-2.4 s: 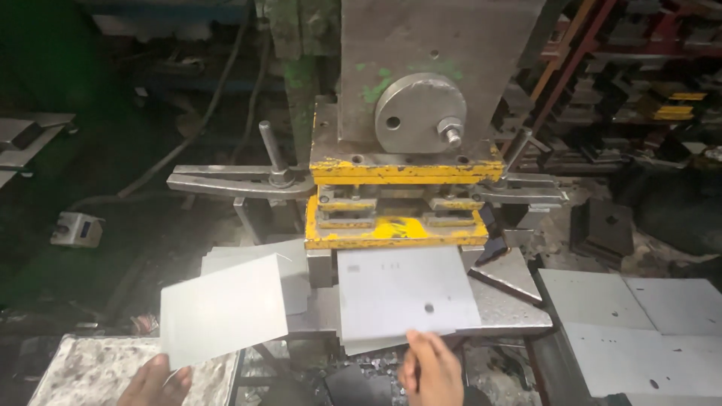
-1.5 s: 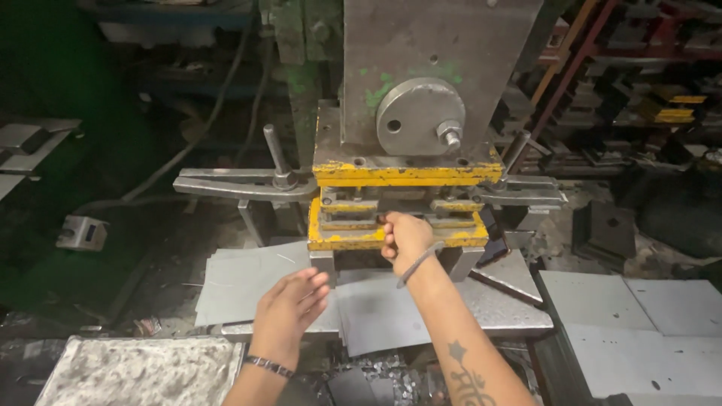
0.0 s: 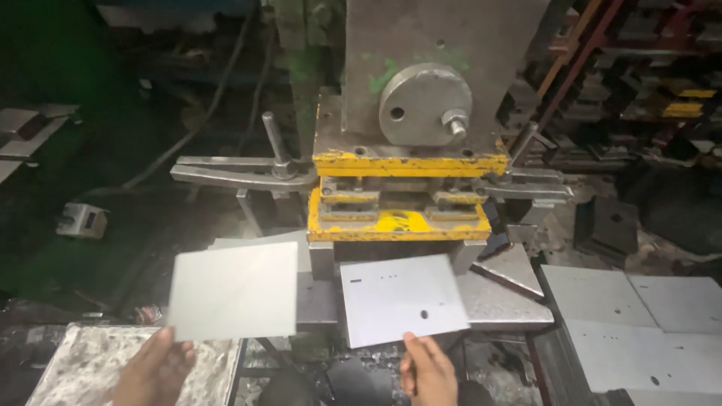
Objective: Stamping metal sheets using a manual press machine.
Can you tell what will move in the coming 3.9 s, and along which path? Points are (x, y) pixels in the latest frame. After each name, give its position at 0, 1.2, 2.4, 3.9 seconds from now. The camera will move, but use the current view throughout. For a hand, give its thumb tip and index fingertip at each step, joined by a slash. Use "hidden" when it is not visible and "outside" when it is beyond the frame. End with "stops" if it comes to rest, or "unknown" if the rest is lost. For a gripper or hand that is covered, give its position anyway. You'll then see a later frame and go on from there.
grey metal sheet: (404, 300) (390, 305) hidden hidden
grey metal sheet: (235, 291) (401, 214) (410, 285) (392, 306)
grey metal sheet: hidden (261, 271) (212, 297) (405, 212)
left hand: (165, 334)/(179, 328) (271, 259)/(265, 249) (151, 339)/(162, 338) (258, 276)/(248, 262)
right hand: (411, 339)/(407, 352) (395, 210)/(393, 212) (414, 324)/(412, 337) (404, 204)/(397, 213)

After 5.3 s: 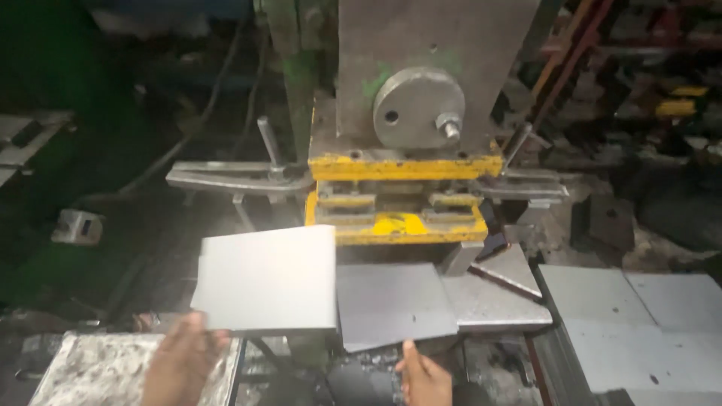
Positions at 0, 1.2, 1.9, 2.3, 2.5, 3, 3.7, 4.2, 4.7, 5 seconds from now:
grey metal sheet: (269, 279) (403, 215) (400, 221) (396, 304) (387, 310) stops
grey metal sheet: hidden (258, 271) (245, 281) (215, 289) (290, 278) (394, 228) (407, 218) (397, 214) stops
left hand: (192, 317)/(204, 317) (243, 285)/(227, 270) (179, 316)/(188, 316) (146, 326)/(161, 323) (211, 310)/(231, 302) (311, 252)/(325, 248) (260, 307)/(271, 303) (238, 270)/(211, 253) (213, 303)/(192, 300) (243, 330)/(197, 324)
right hand: (403, 348)/(397, 369) (398, 208)/(394, 216) (404, 227)/(401, 234) (412, 344)/(407, 362) (401, 352)/(395, 368) (393, 238)/(387, 241) (399, 211)/(394, 217) (402, 208)/(393, 219) (401, 209)/(390, 219) (402, 207)/(395, 213)

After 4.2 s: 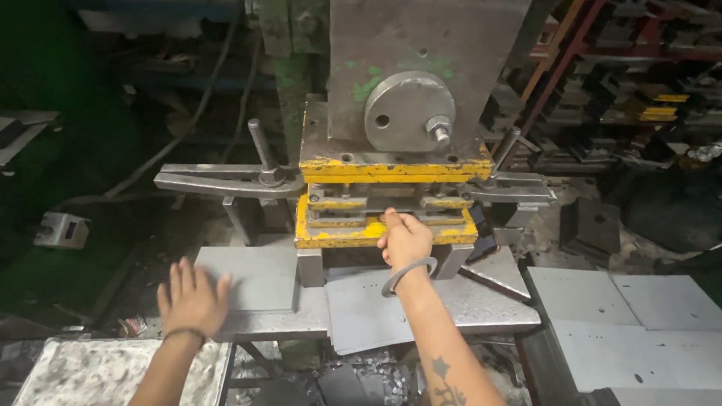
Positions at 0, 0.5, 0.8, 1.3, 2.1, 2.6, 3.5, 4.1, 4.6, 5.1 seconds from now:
grey metal sheet: (386, 217) (386, 219) (388, 218) (396, 259) (375, 314) (375, 314) (375, 314) hidden hidden hidden
grey metal sheet: (245, 279) (241, 281) (243, 292) (219, 299) (390, 227) (389, 219) (386, 217) (398, 278) (378, 315) (378, 315)
grey metal sheet: hidden hidden hidden (249, 277) (249, 277) (249, 277) (241, 311) (217, 309) (391, 264) (392, 217)
left hand: (226, 275)/(198, 259) (202, 310)/(180, 307) (232, 336)/(185, 332) (159, 345)/(169, 345) (320, 256)/(334, 256) (244, 253)/(249, 250) (196, 354)/(196, 359) (160, 368)/(171, 358) (319, 285)/(331, 286) (287, 272)/(300, 269)
right hand: (391, 210)/(382, 221) (390, 211)/(379, 221) (391, 209)/(385, 215) (405, 295)/(398, 305) (390, 236)/(385, 244) (385, 212)/(384, 219) (385, 213)/(379, 220) (410, 317)/(404, 326) (386, 316)/(374, 315) (382, 213)/(381, 220)

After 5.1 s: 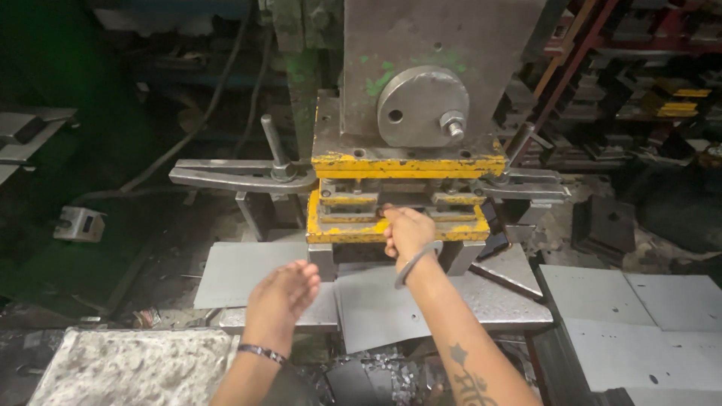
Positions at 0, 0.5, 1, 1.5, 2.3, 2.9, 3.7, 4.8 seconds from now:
grey metal sheet: (398, 213) (395, 212) (393, 212) (395, 211) (404, 282) (381, 309) stops
grey metal sheet: (250, 273) (250, 273) (254, 280) (250, 272) (217, 303) (404, 243) (397, 210) (397, 207)
grey metal sheet: hidden hidden hidden hidden (258, 270) (258, 270) (258, 270) (247, 289)
left hand: (293, 268)/(305, 264) (225, 288)/(188, 280) (238, 329)/(208, 294) (207, 319)/(212, 288) (171, 347)/(183, 344) (339, 250)/(349, 253) (238, 270)/(214, 257) (200, 339)/(206, 338)
right hand: (388, 210)/(387, 217) (393, 207)/(389, 218) (393, 207)/(387, 219) (398, 207)/(402, 210) (412, 320)/(408, 329) (401, 277)/(392, 282) (392, 205)/(391, 218) (391, 200)/(391, 204)

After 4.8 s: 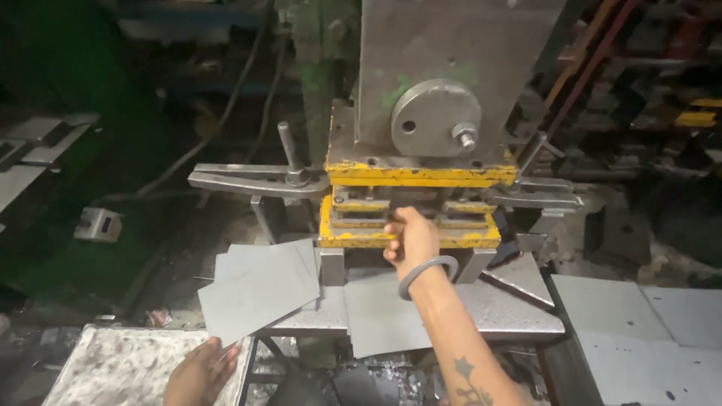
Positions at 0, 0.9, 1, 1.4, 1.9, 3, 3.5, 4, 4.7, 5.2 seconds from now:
grey metal sheet: (408, 218) (394, 319) (394, 319) (394, 319) (394, 319) (394, 319) (394, 319) hidden hidden hidden
grey metal sheet: (258, 295) (408, 268) (414, 262) (404, 234) (408, 216) (403, 222) (403, 220) (410, 315) (395, 317) (395, 317)
grey metal sheet: hidden (264, 278) (264, 278) (264, 278) (264, 278) (243, 295) (245, 295) (297, 296) (413, 221) (408, 221)
left hand: (211, 343)/(216, 342) (333, 288)/(344, 291) (341, 266)/(352, 270) (298, 280)/(312, 280) (293, 287)/(304, 287) (205, 336)/(209, 340) (206, 346)/(211, 346) (238, 346)/(243, 337) (314, 275)/(328, 274) (246, 274)/(223, 261)
right hand: (401, 210)/(402, 214) (407, 325)/(397, 327) (403, 292)/(390, 297) (401, 243)/(392, 249) (397, 215)/(394, 218) (405, 227)/(398, 226) (409, 225)/(408, 233) (416, 362)/(412, 380) (401, 218)/(398, 216) (409, 214)/(401, 224)

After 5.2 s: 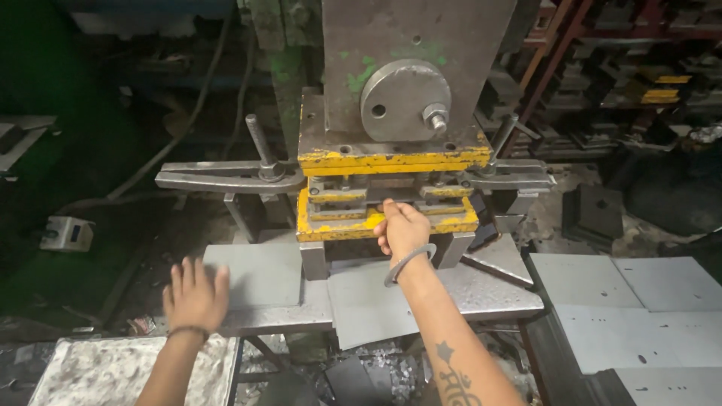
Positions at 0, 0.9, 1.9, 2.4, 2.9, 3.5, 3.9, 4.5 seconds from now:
grey metal sheet: (386, 208) (386, 209) (377, 305) (377, 305) (377, 305) (377, 305) (377, 305) hidden
grey metal sheet: (250, 274) (232, 288) (390, 244) (389, 205) (389, 207) (389, 207) (390, 213) (396, 313)
grey metal sheet: hidden hidden (241, 289) (241, 289) (241, 289) (243, 286) (241, 296) (348, 261)
left hand: (225, 270)/(201, 259) (188, 327)/(201, 337) (322, 266)/(335, 266) (290, 283)/(303, 278) (208, 308)/(197, 304) (207, 337)/(204, 334) (198, 340)/(207, 343) (276, 289)/(289, 287)
right hand: (388, 201)/(381, 211) (389, 193)/(385, 197) (393, 285)/(383, 286) (384, 203)/(383, 205) (390, 201)/(384, 213) (389, 205)/(384, 209) (389, 196)/(386, 201) (402, 324)/(393, 330)

